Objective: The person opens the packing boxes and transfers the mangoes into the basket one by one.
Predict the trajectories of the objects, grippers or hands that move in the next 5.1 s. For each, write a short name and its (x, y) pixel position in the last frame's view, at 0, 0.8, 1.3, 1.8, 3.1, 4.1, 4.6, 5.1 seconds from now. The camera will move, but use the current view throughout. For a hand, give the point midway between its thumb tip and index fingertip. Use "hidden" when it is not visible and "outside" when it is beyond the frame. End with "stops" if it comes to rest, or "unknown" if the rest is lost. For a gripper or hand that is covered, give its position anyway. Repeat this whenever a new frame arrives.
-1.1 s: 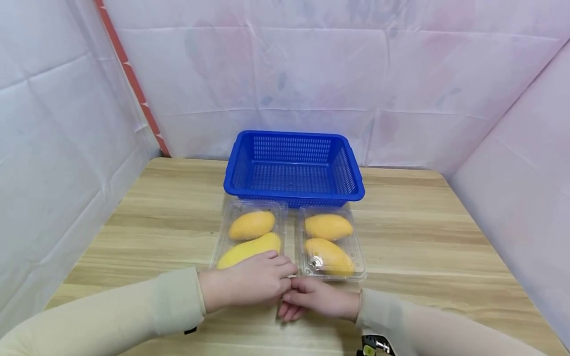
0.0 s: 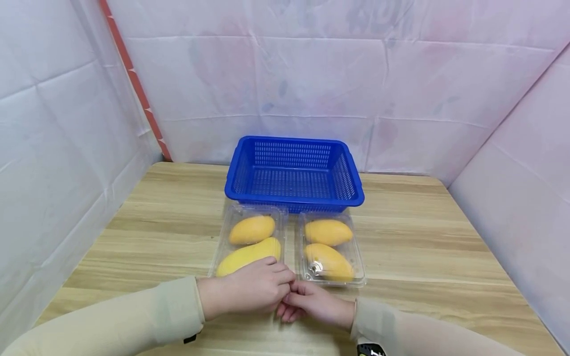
left hand: (296, 297) (292, 299) (294, 296) (296, 294) (296, 294) (291, 219) stops
right hand: (287, 306) (288, 306) (289, 303) (289, 301) (292, 312) (297, 219) (295, 222) (295, 224)

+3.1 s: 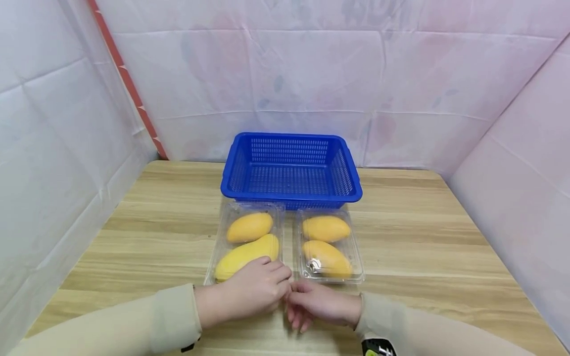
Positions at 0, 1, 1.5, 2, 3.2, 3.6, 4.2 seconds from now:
clear plastic clamshell box: (248, 250) (248, 251) (248, 252) (246, 252) (240, 254) (231, 253) (231, 255)
left hand: (294, 293) (288, 217) (293, 221) (292, 219) (283, 225) (277, 231) (273, 230)
right hand: (291, 311) (295, 217) (293, 220) (292, 221) (287, 238) (278, 246) (274, 244)

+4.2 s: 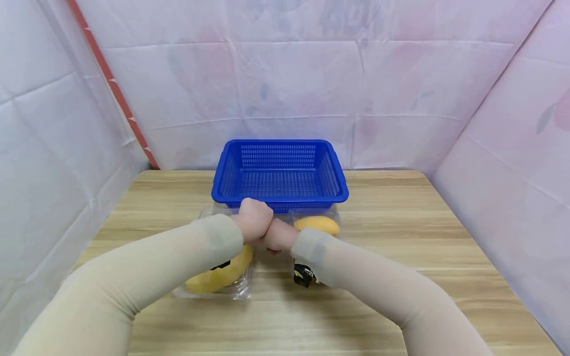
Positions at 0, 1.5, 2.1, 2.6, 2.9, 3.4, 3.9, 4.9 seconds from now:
clear plastic clamshell box: (223, 257) (236, 261) (238, 259) (237, 257) (240, 256) (233, 255) (224, 254) (214, 256)
left hand: (264, 231) (250, 201) (245, 198) (241, 193) (234, 189) (211, 183) (192, 183) (157, 206)
right hand: (264, 245) (279, 250) (283, 243) (286, 253) (288, 257) (288, 258) (287, 255) (288, 251)

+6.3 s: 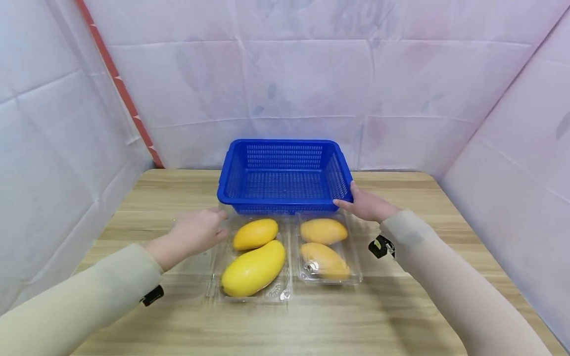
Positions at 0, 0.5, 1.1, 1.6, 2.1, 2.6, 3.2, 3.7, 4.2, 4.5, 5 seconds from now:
small orange-yellow mango: (256, 234) (260, 233) (262, 231) (263, 231) (263, 232) (264, 230) (264, 227) (263, 226) (261, 226) (259, 225) (260, 219)
left hand: (232, 228) (263, 237) (268, 236) (270, 236) (269, 236) (269, 236) (269, 231) (269, 229) (266, 229) (264, 229) (265, 221)

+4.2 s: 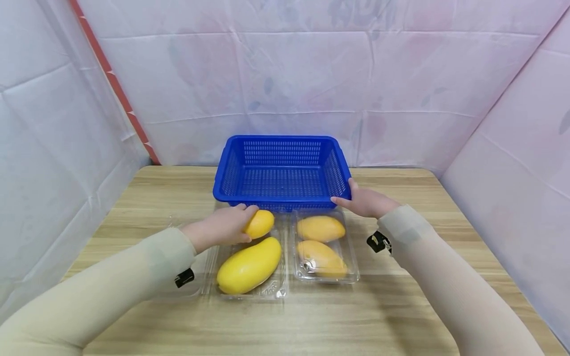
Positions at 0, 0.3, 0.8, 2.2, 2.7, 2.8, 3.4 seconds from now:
small orange-yellow mango: (256, 224) (255, 223) (255, 217) (255, 200) (259, 195) (259, 193) (263, 185)
left hand: (263, 227) (261, 227) (261, 219) (260, 201) (265, 197) (266, 196) (270, 187)

